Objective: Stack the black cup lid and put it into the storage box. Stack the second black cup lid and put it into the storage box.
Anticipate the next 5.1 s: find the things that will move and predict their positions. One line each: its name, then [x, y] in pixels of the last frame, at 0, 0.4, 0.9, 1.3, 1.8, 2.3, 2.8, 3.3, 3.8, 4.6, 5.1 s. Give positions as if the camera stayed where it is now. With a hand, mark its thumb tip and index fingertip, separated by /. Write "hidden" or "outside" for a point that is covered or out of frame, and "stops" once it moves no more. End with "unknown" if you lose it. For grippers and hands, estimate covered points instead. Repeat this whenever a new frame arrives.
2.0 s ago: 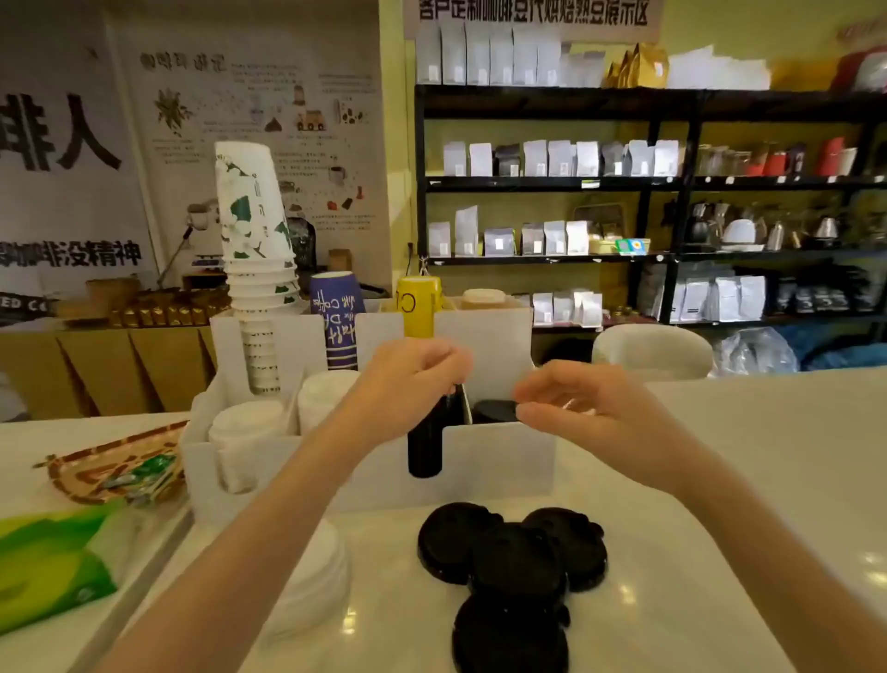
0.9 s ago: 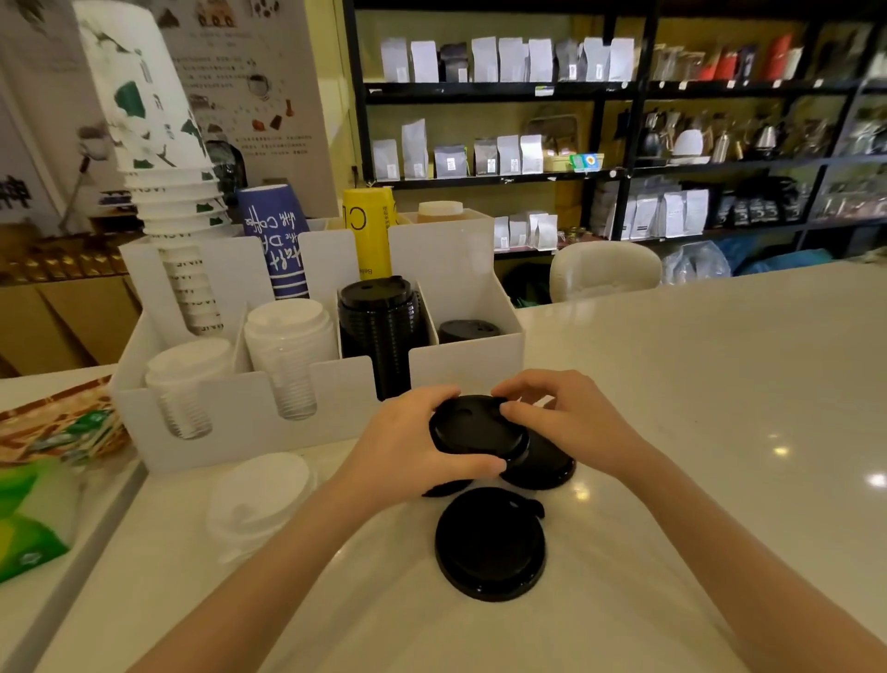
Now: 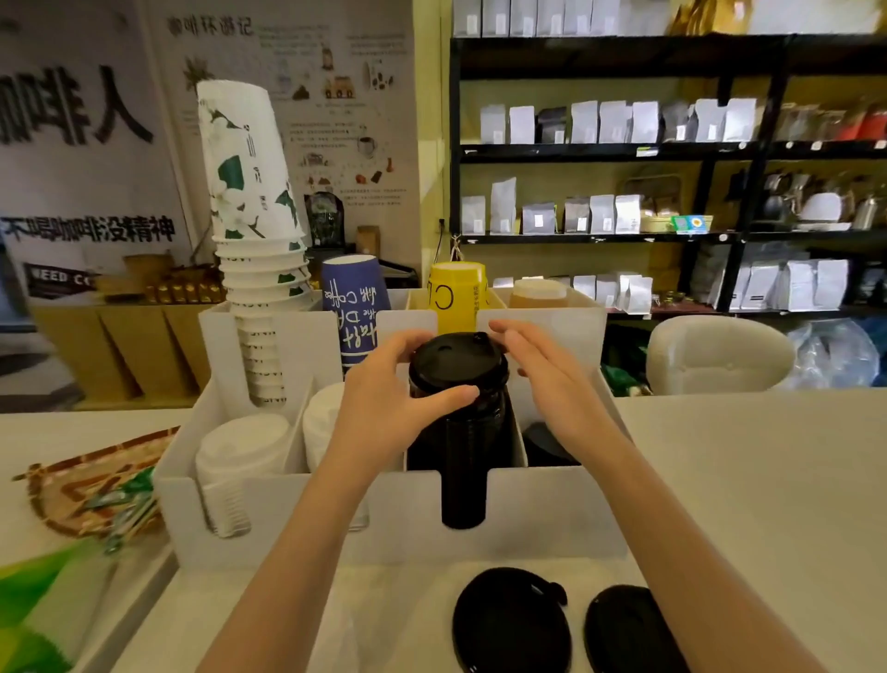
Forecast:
black cup lid: [459, 364] [457, 381] [458, 389] [466, 396] [454, 392] [454, 392] [454, 392] hidden hidden hidden hidden
black cup lid: [510, 624] [510, 624] [510, 624] [510, 624] [516, 603] [513, 578] [495, 475] [463, 370] [455, 378] [461, 377] [465, 379]
left hand: [476, 387]/[438, 327] [481, 395]/[444, 343] [472, 407]/[454, 364] [501, 402]/[491, 359] outside/[502, 592] [535, 661]/[501, 549] [516, 541]/[473, 429] [477, 400]/[436, 324] [468, 390]/[438, 331] [470, 393]/[454, 351] [475, 392]/[456, 346]
right hand: [509, 329]/[483, 312] [505, 343]/[476, 337] [505, 351]/[483, 355] [541, 382]/[513, 382] [545, 539]/[523, 561] [560, 519]/[527, 535] [561, 420]/[516, 436] [512, 339]/[489, 313] [507, 347]/[483, 333] [503, 371]/[476, 360] [528, 365]/[502, 350]

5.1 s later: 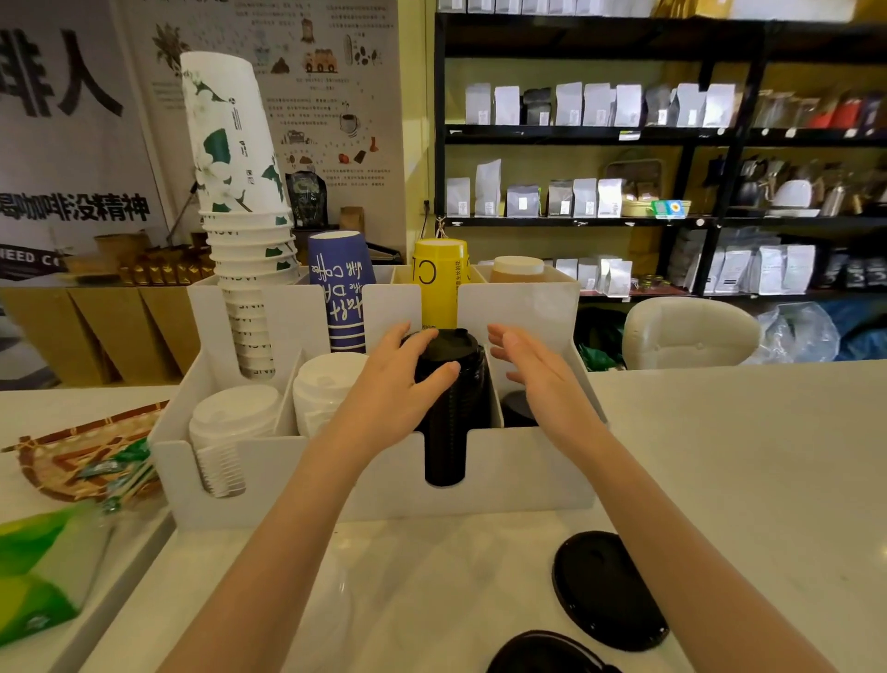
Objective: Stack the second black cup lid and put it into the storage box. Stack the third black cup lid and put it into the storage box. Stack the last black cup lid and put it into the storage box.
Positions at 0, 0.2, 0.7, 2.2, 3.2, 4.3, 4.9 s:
black cup lid: [606, 591] [606, 591] [606, 591] [495, 367] [439, 343] [454, 354] [437, 349]
left hand: [455, 357]/[438, 316] [472, 345]/[463, 313] [635, 562]/[583, 485] [523, 393]/[491, 326] [458, 355]/[426, 305] [486, 351]/[473, 314] outside/[530, 585]
right hand: [504, 332]/[481, 320] [540, 349]/[528, 326] [657, 494]/[630, 474] [545, 339]/[529, 317] [487, 321]/[475, 301] [525, 367]/[522, 331] [605, 596]/[572, 567]

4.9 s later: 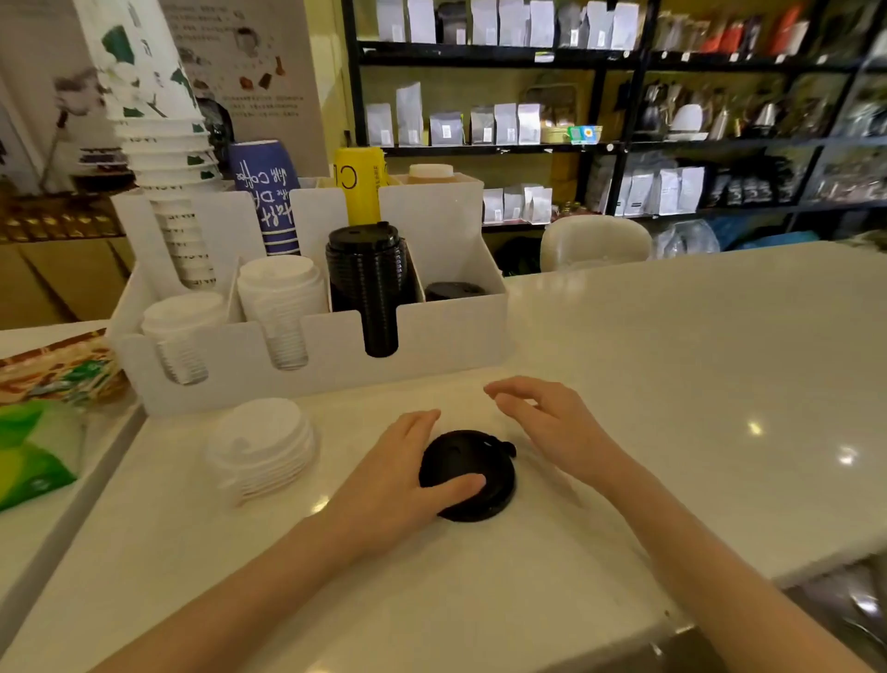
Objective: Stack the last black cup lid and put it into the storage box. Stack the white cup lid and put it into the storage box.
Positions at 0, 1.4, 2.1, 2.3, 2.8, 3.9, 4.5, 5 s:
black cup lid: [467, 475] [417, 319] [370, 209] [362, 217] [365, 231] stops
left hand: [484, 471]/[447, 396] [441, 338]/[416, 284] [398, 214]/[358, 166] [390, 222]/[351, 182] [387, 234]/[361, 203] [303, 255]/[300, 224] [294, 473]/[229, 397] [285, 470]/[246, 400]
right hand: [497, 390]/[477, 382] [446, 276]/[426, 277] [405, 175]/[385, 165] [394, 193]/[381, 176] [392, 213]/[377, 201] [365, 261]/[354, 236] [281, 417]/[278, 378] [282, 420]/[266, 403]

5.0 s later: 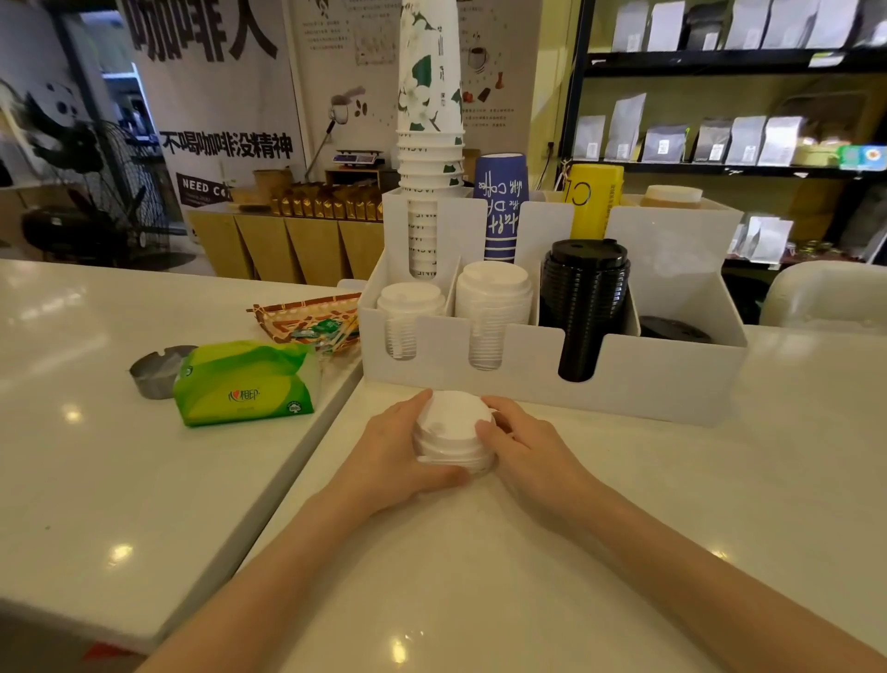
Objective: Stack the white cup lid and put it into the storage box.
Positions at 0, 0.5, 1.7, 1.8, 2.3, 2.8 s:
stack of white cup lids: [455, 429] [427, 334] [412, 271] [411, 273] [411, 286] [412, 283]
left hand: [474, 469]/[450, 392] [449, 371]/[411, 296] [427, 292]/[399, 248] [425, 295]/[397, 250] [425, 304]/[401, 262] [399, 289]/[401, 266]
right hand: [478, 421]/[465, 399] [450, 325]/[444, 304] [422, 253]/[424, 251] [422, 256]/[426, 252] [422, 264]/[430, 269] [428, 261]/[431, 263]

